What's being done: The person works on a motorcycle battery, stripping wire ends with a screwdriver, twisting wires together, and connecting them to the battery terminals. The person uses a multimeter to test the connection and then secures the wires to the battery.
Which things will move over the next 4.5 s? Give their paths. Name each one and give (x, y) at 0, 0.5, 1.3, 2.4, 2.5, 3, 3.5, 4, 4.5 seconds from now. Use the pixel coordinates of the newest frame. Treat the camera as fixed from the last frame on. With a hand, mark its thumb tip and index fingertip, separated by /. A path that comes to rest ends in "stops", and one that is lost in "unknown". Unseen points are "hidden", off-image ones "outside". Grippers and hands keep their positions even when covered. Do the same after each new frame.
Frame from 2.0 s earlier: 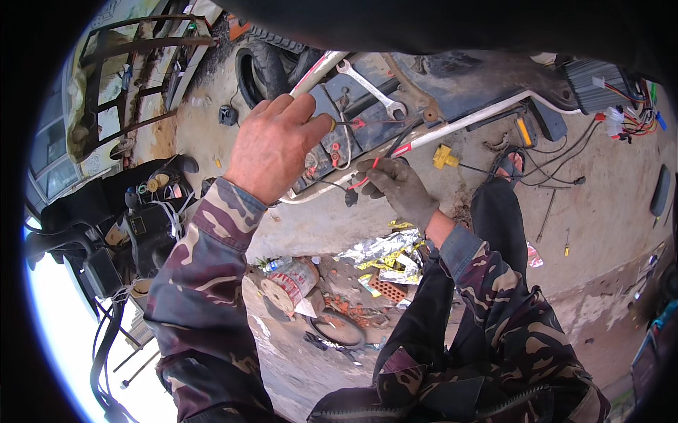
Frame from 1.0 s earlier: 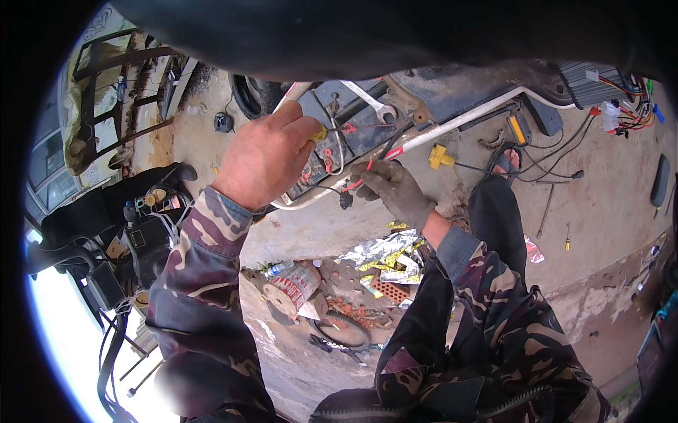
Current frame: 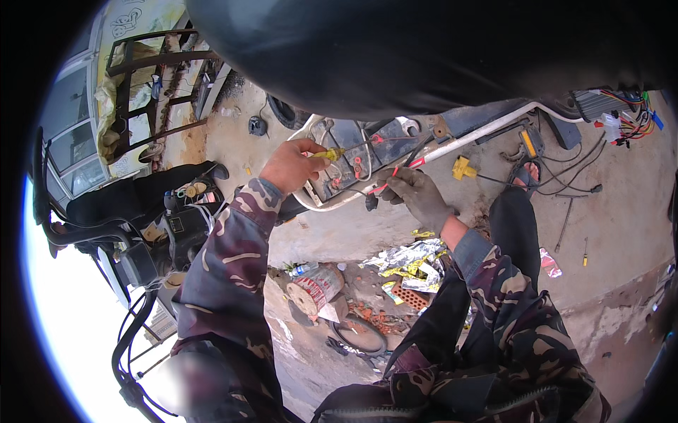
black charging socket with red and black wires: (371, 201) (372, 204) (369, 212) stops
left hand: (327, 163)/(324, 158) (321, 151)/(313, 139) (342, 147)/(330, 131) (335, 143)/(320, 124) (341, 146)/(323, 124) (331, 148)/(318, 131) (330, 148)/(311, 132) (332, 147)/(315, 128) (336, 146)/(320, 125)
right hand: (390, 180)/(381, 177) (391, 183)/(383, 180) (391, 191)/(382, 188) stops

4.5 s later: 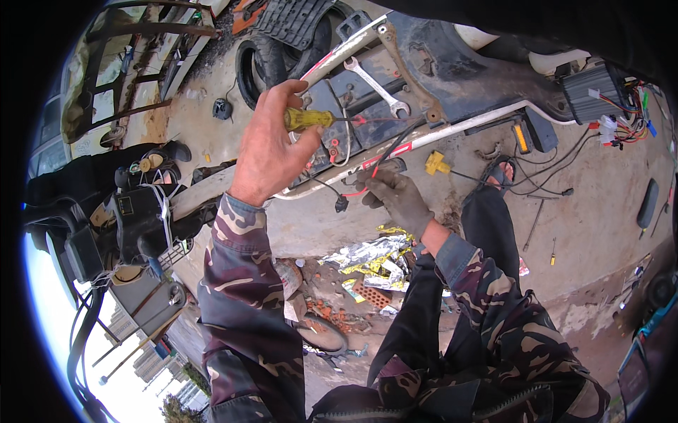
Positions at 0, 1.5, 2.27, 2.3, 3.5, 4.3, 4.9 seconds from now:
yellow-handled screwdriver: (319, 119) (317, 121) (319, 121) (319, 121) (306, 124) (303, 131) (299, 135)
left hand: (321, 118)/(305, 93) (313, 119)/(291, 101) (311, 117)/(292, 96) (309, 116)/(291, 96) (304, 123)/(290, 98) (313, 118)/(291, 94) (309, 119)/(284, 115)

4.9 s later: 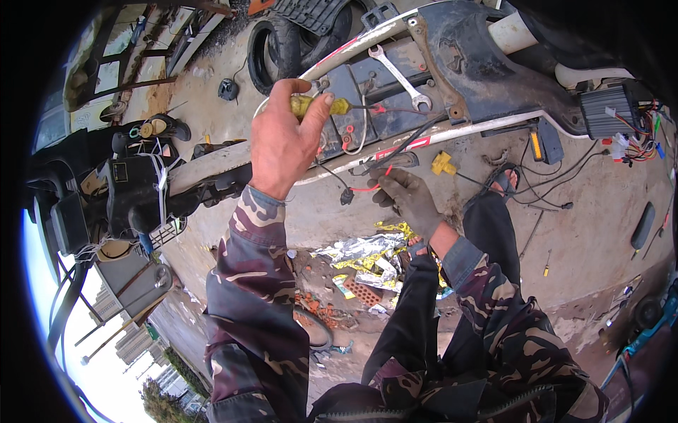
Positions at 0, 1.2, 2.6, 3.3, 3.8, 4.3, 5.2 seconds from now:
yellow-handled screwdriver: (335, 106) (314, 142) (343, 205) (378, 188) stops
black charging socket with red and black wires: (346, 195) (347, 193) (349, 186) stops
left hand: (333, 98)/(304, 92) (289, 140)/(287, 144) (348, 216)/(345, 214) (356, 199)/(360, 195) (368, 192)/(377, 186) (382, 188)/(387, 187) (518, 134)/(510, 132)
right hand: (382, 178)/(373, 176) (385, 178)/(375, 175) (397, 183)/(388, 181) (399, 182)/(392, 177) (403, 177)/(397, 168) (432, 169)/(425, 159) (525, 186)/(519, 175)

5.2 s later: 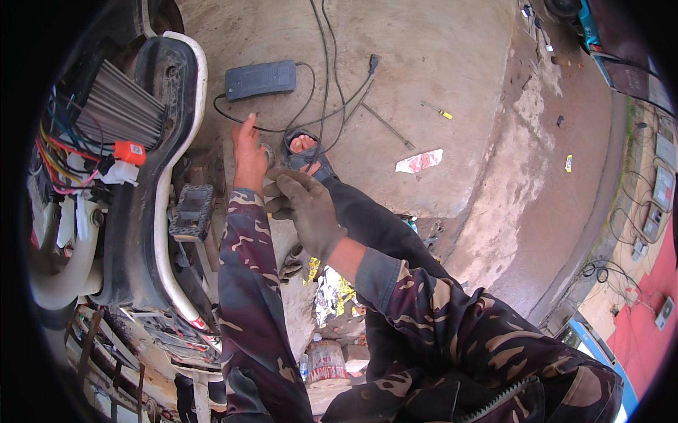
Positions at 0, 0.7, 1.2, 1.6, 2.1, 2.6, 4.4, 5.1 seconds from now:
black charging socket with red and black wires: (240, 339) (240, 339) (240, 339) (240, 339) (244, 337) (252, 359) (245, 379) (241, 376)
black battery charger with cord and plug: (261, 79) (272, 131) (234, 199) (236, 209) (221, 262) (222, 262) (217, 277) (215, 275)
left hand: (250, 116)/(251, 117) (265, 215)/(276, 198) (262, 271)/(264, 257) (279, 288)/(279, 280) (253, 324)/(243, 318) (254, 349)/(259, 329) (266, 359)/(265, 357) (245, 356)/(241, 350)
right hand: (283, 179)/(271, 174) (347, 122)/(333, 125) (303, 156)/(289, 144) (275, 196)/(261, 195) (276, 332)/(276, 329) (275, 335)/(279, 331) (255, 354)/(254, 345) (246, 348)/(254, 346)

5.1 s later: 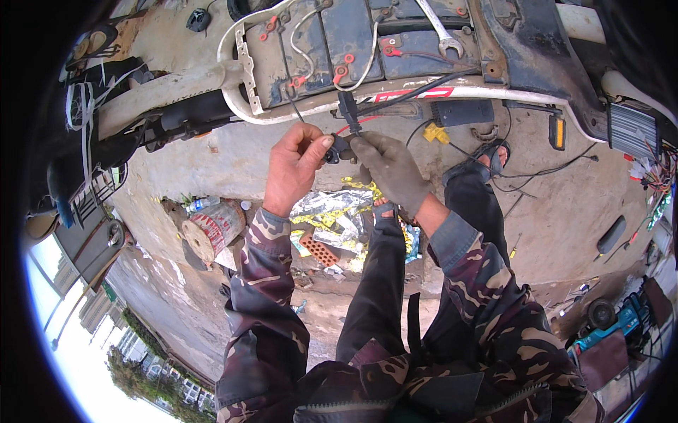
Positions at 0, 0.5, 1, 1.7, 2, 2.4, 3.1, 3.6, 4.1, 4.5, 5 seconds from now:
black charging socket with red and black wires: (337, 148) (328, 126) (340, 124) (339, 123) (345, 123) (351, 128) (339, 136) (344, 137) (344, 139) (350, 126) (359, 132)
left hand: (332, 142)/(328, 134) (316, 123)/(328, 125) (327, 124)/(337, 122) (328, 124)/(338, 120) (333, 125)/(341, 117) (341, 131)/(347, 123) (324, 125)/(343, 131) (335, 124)/(352, 130) (331, 125)/(350, 133) (326, 132)/(328, 130) (365, 78)/(364, 67)
right hand: (353, 144)/(345, 153) (371, 171)/(365, 193) (359, 173)/(355, 180) (371, 150)/(354, 158) (371, 147)/(351, 157) (372, 147)/(351, 156) (360, 155)/(351, 172) (362, 157)/(361, 163) (359, 153)/(359, 165) (368, 154)/(374, 145) (372, 151)/(377, 142)

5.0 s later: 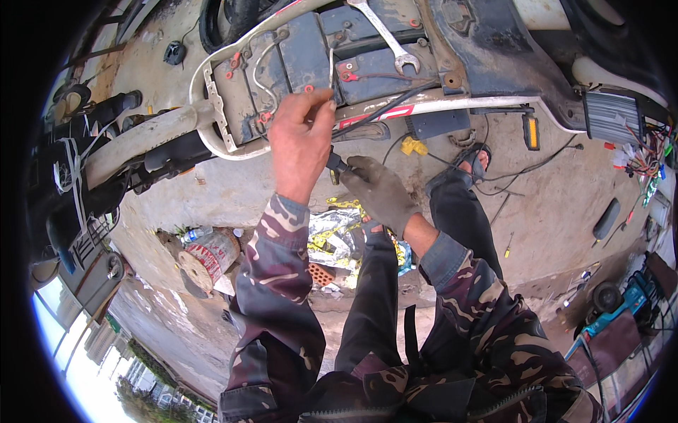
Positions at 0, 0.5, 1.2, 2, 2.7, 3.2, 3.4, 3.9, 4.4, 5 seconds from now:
black charging socket with red and black wires: (331, 159) (326, 157) (321, 153) (311, 179) (286, 198) (274, 204) (264, 207) (302, 181) stops
black battery charger with cord and plug: (438, 123) (441, 122) (432, 124) (430, 125) (426, 125) (421, 126) (421, 126) (431, 126) (441, 124) (443, 123)
thick black sleeved cable: (379, 111) (379, 111) (379, 111) (379, 111) (379, 111) (374, 132) (392, 142) (395, 143) (394, 140) (386, 137)
left hand: (328, 107)/(327, 95) (341, 83)/(338, 75) (372, 182)/(367, 172) (302, 166)/(316, 168) (288, 176)/(299, 187) (278, 184)/(288, 189) (265, 183)/(273, 196) (290, 150)/(306, 163) (274, 153)/(300, 155) (276, 167)/(304, 161)
right hand: (346, 176)/(351, 165) (348, 173)/(348, 165) (376, 152)/(357, 158) (362, 160)/(353, 158) (323, 168)/(310, 163) (360, 148)/(334, 169) (341, 167)/(341, 182) (347, 160)/(346, 178) (328, 193)/(331, 194) (322, 219)/(327, 217)

